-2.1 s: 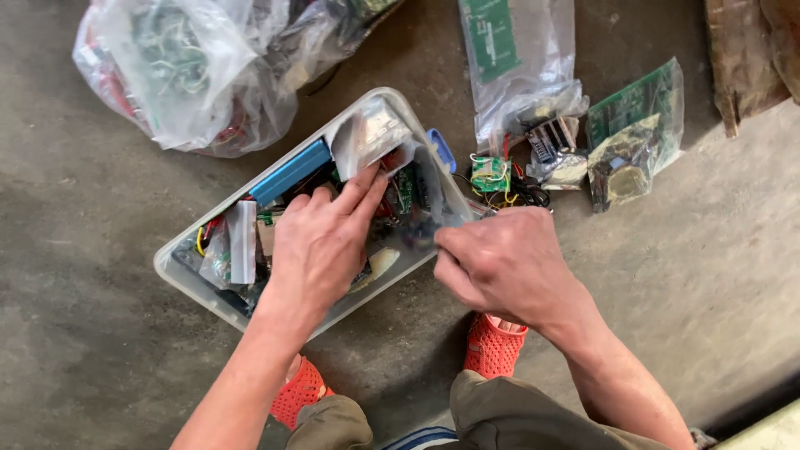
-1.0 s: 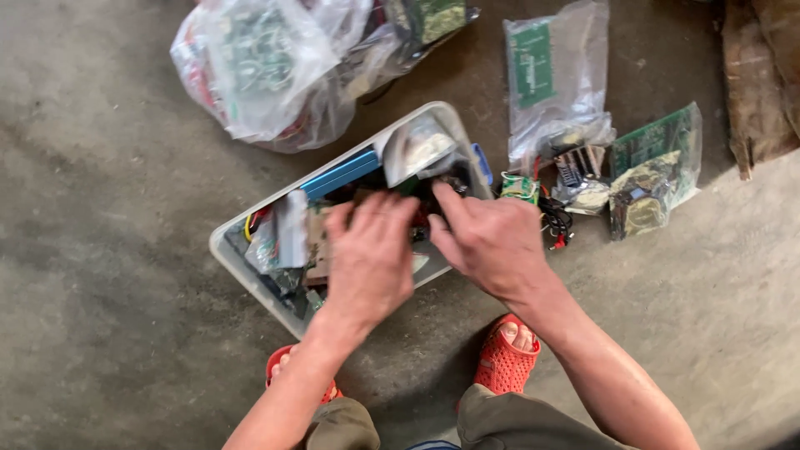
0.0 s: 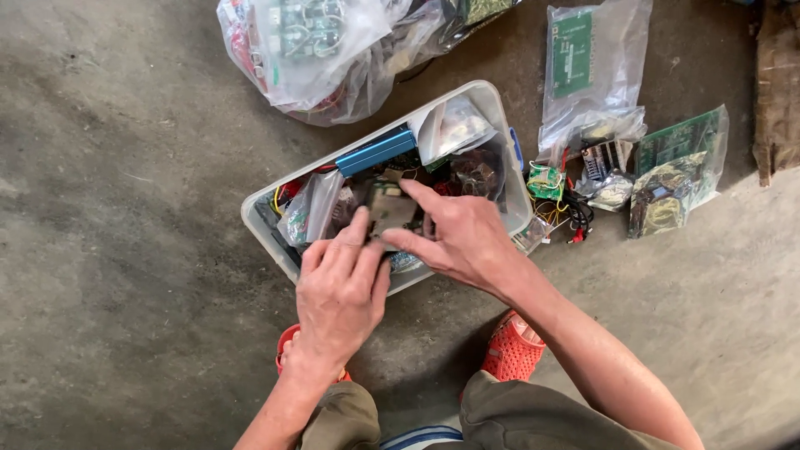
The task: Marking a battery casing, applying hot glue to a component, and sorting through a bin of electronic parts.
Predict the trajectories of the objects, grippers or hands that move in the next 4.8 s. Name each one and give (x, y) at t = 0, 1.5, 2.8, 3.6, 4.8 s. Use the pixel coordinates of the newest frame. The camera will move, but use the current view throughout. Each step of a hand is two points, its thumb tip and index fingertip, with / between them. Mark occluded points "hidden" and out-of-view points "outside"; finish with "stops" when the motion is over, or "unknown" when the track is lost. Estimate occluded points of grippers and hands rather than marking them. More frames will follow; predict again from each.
circuit board with beige covering: (392, 212) (536, 232) stops
clear zip bag with a green circuit board: (312, 209) (314, 213) (310, 217) (344, 204) (344, 204)
small blue circuit board with colored wires: hidden (362, 215) (362, 215) (393, 267) (389, 299)
left hand: (382, 257)/(376, 247) (334, 234)/(322, 211) (307, 234)/(305, 213) (380, 287)/(363, 246) (388, 325)/(390, 291)
right hand: (390, 234)/(401, 185) (546, 227)/(548, 222) (385, 199)/(378, 196) (427, 278)/(425, 267) (399, 300)/(405, 316)

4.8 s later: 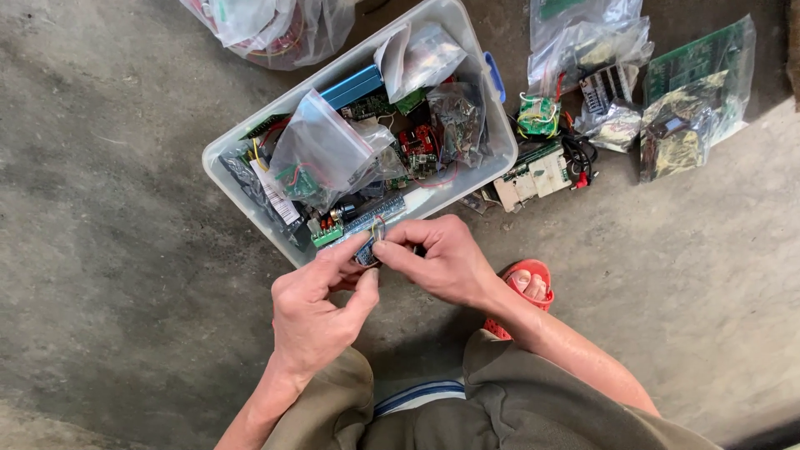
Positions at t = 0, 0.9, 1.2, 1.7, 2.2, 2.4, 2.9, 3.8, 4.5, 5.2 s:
clear zip bag with a green circuit board: (319, 153) (319, 153) (319, 153) (319, 153) (319, 153) (329, 144) (323, 150) (341, 136) (325, 132) (335, 130)
small blue circuit board with colored wires: (369, 247) (365, 254) (369, 258) (357, 256) (393, 207) (385, 195) (352, 176) (353, 173) hidden hidden
board with green terminal block and knob: (329, 229) (329, 229) (329, 229) (329, 229) (329, 229) (331, 228) (338, 227) (304, 222) (280, 173) (290, 199)
left hand: (367, 272)/(365, 235) (361, 279)/(353, 245) (363, 283)/(358, 247) (351, 277)/(344, 241) (300, 230)/(310, 206) (339, 224)/(347, 167) (314, 248)/(323, 227) (295, 245)/(310, 212) (259, 214)/(286, 193) (283, 215)/(290, 200)
right hand: (378, 247)/(386, 264) (386, 246)/(391, 263) (380, 252)/(382, 253) (379, 255)/(383, 254) (399, 224)/(400, 223) (400, 204)/(393, 199) (373, 172)/(393, 187) (371, 178)/(390, 184) (334, 206)/(363, 218) (354, 206)/(354, 207)

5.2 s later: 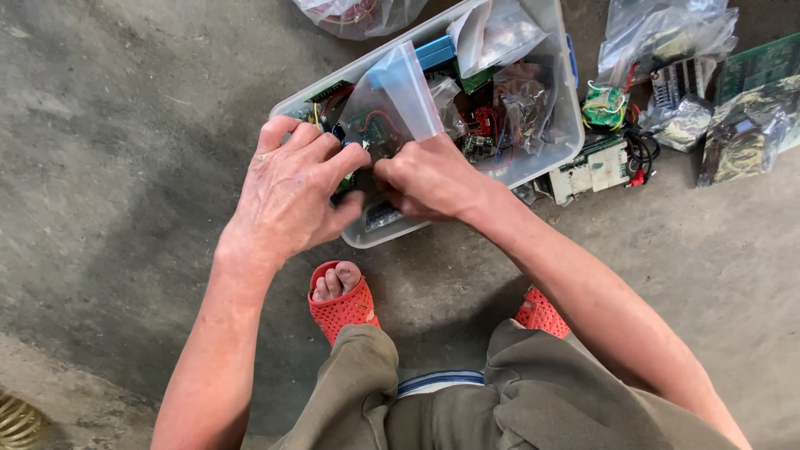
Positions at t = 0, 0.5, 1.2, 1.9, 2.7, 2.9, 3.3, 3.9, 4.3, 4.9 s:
small blue circuit board with rows of pins: hidden (436, 228) (433, 240) (434, 245) stops
board with green terminal block and knob: (346, 169) (360, 185) (378, 204) stops
left hand: (339, 184)/(349, 170) (399, 243)/(416, 194) (429, 264)/(423, 223) (419, 267)/(417, 230) (416, 274)/(410, 237) stops
right hand: (401, 185)/(402, 186) (464, 252)/(446, 242) (447, 251)/(462, 266) (438, 257)/(439, 221) (437, 263)/(437, 226) stops

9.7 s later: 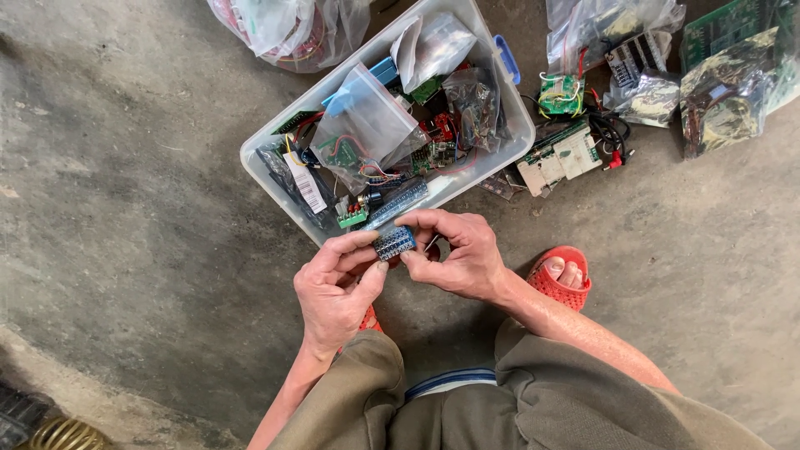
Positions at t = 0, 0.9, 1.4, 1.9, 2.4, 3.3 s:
small blue circuit board with rows of pins: (395, 241) (395, 241) (393, 241) (393, 242) (398, 245) (419, 246)
left hand: (383, 266)/(373, 237) (382, 264)/(373, 234) (380, 264)/(372, 234) (381, 264)/(372, 235) (388, 267)/(380, 239) (301, 186)/(281, 152)
right hand: (405, 251)/(401, 222) (404, 249)/(400, 222) (403, 249)/(399, 222) (402, 250)/(399, 223) (408, 254)/(403, 228) (423, 255)/(424, 250)

